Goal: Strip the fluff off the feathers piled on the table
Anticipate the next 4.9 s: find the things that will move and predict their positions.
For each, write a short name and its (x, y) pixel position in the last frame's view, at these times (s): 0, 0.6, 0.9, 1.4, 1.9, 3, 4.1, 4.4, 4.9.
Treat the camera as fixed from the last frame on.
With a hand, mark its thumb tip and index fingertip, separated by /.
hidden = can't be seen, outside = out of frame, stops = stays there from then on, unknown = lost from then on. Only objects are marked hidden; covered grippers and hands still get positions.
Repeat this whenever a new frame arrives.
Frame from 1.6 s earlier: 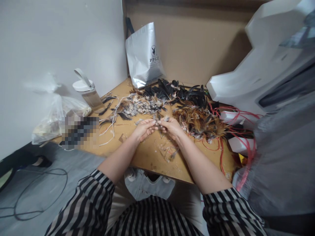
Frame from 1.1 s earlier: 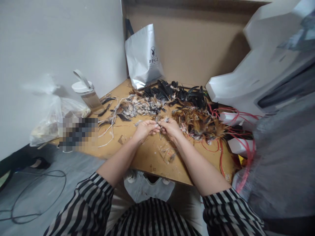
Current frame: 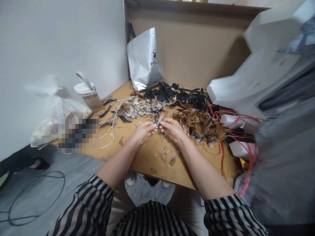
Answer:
small bunch of brown and grey feathers: (157, 121) (159, 122) (159, 122) (155, 117) (152, 116) (154, 118) (158, 121) (159, 121) (155, 119)
right hand: (161, 124)/(160, 122) (161, 123)/(162, 125) (159, 124)/(161, 126) (167, 125)/(167, 127) (163, 138)/(163, 139) (166, 122)/(166, 124) (161, 123)/(163, 126) (160, 123)/(161, 126) (168, 124)/(168, 127)

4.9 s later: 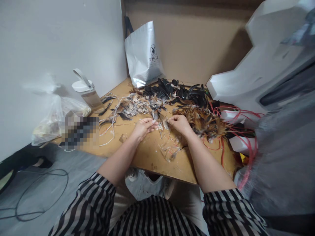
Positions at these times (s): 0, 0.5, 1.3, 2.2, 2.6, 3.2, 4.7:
right hand: (167, 121)/(168, 123) (166, 124)/(166, 126) (161, 118)/(160, 120) (159, 120)/(162, 124) (159, 120)/(162, 123) unknown

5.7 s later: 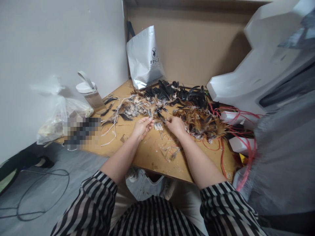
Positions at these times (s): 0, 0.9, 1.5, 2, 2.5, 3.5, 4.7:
small bunch of brown and grey feathers: (151, 113) (155, 115) (156, 115) (157, 116) (152, 112) (154, 114) (156, 116)
long dark feather: (160, 116) (163, 111) (166, 114) (165, 114) hidden hidden hidden
left hand: (153, 119)/(152, 120) (156, 122)/(157, 122) (157, 123)/(157, 123) (159, 124)/(158, 125) (154, 120)/(154, 121) (156, 122)/(156, 122) (158, 122)/(157, 123)
right hand: (167, 122)/(168, 123) (159, 121)/(159, 121) (159, 120)/(161, 122) (159, 120)/(160, 122) (168, 125)/(169, 127) (165, 119)/(165, 120) (157, 123)/(160, 124)

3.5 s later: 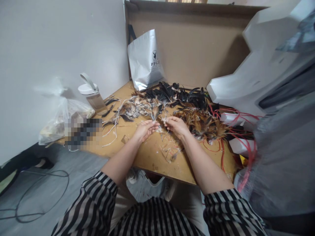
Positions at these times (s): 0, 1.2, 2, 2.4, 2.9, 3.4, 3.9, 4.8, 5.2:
small bunch of brown and grey feathers: (155, 115) (156, 117) (156, 117) (156, 117) (156, 117) (157, 117) (157, 117) (149, 112) (149, 114)
left hand: (156, 123)/(157, 123) (159, 123)/(158, 124) (158, 124)/(159, 124) (158, 124)/(157, 124) (157, 125)/(156, 125) (158, 124)/(158, 124) (159, 124)/(158, 126) (149, 117)/(148, 117) (152, 120)/(151, 121)
right hand: (165, 120)/(165, 121) (158, 124)/(160, 125) (160, 120)/(163, 124) (159, 121)/(162, 124) (161, 123)/(161, 121) (160, 121)/(162, 123) (160, 122)/(160, 123) (162, 127)/(160, 127) (166, 123)/(162, 122)

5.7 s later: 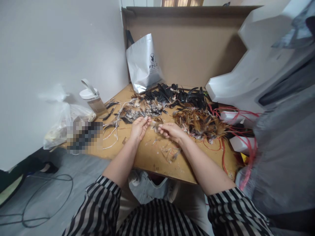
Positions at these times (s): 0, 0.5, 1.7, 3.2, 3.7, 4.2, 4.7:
small bunch of brown and grey feathers: (149, 112) (155, 116) (157, 117) (147, 114) (150, 115) (150, 116) (152, 116)
left hand: (148, 118)/(148, 119) (157, 124)/(156, 124) (158, 126)/(158, 126) (148, 121)/(149, 120) (150, 122)/(151, 122) (152, 123)/(153, 123) (155, 123)/(154, 123)
right hand: (159, 125)/(158, 129) (160, 123)/(161, 125) (159, 122)/(162, 125) (161, 118)/(159, 118) (162, 123)/(159, 122) (163, 119)/(160, 118) (157, 120)/(160, 123)

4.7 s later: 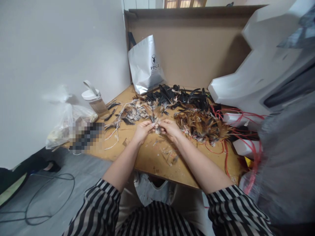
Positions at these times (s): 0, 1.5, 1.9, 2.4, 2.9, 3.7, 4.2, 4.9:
left hand: (155, 124)/(154, 125) (155, 126)/(155, 126) (156, 126)/(156, 127) (156, 125)/(154, 126) (157, 126)/(157, 126) (159, 128)/(159, 130) (156, 125)/(155, 126) (158, 126)/(157, 128)

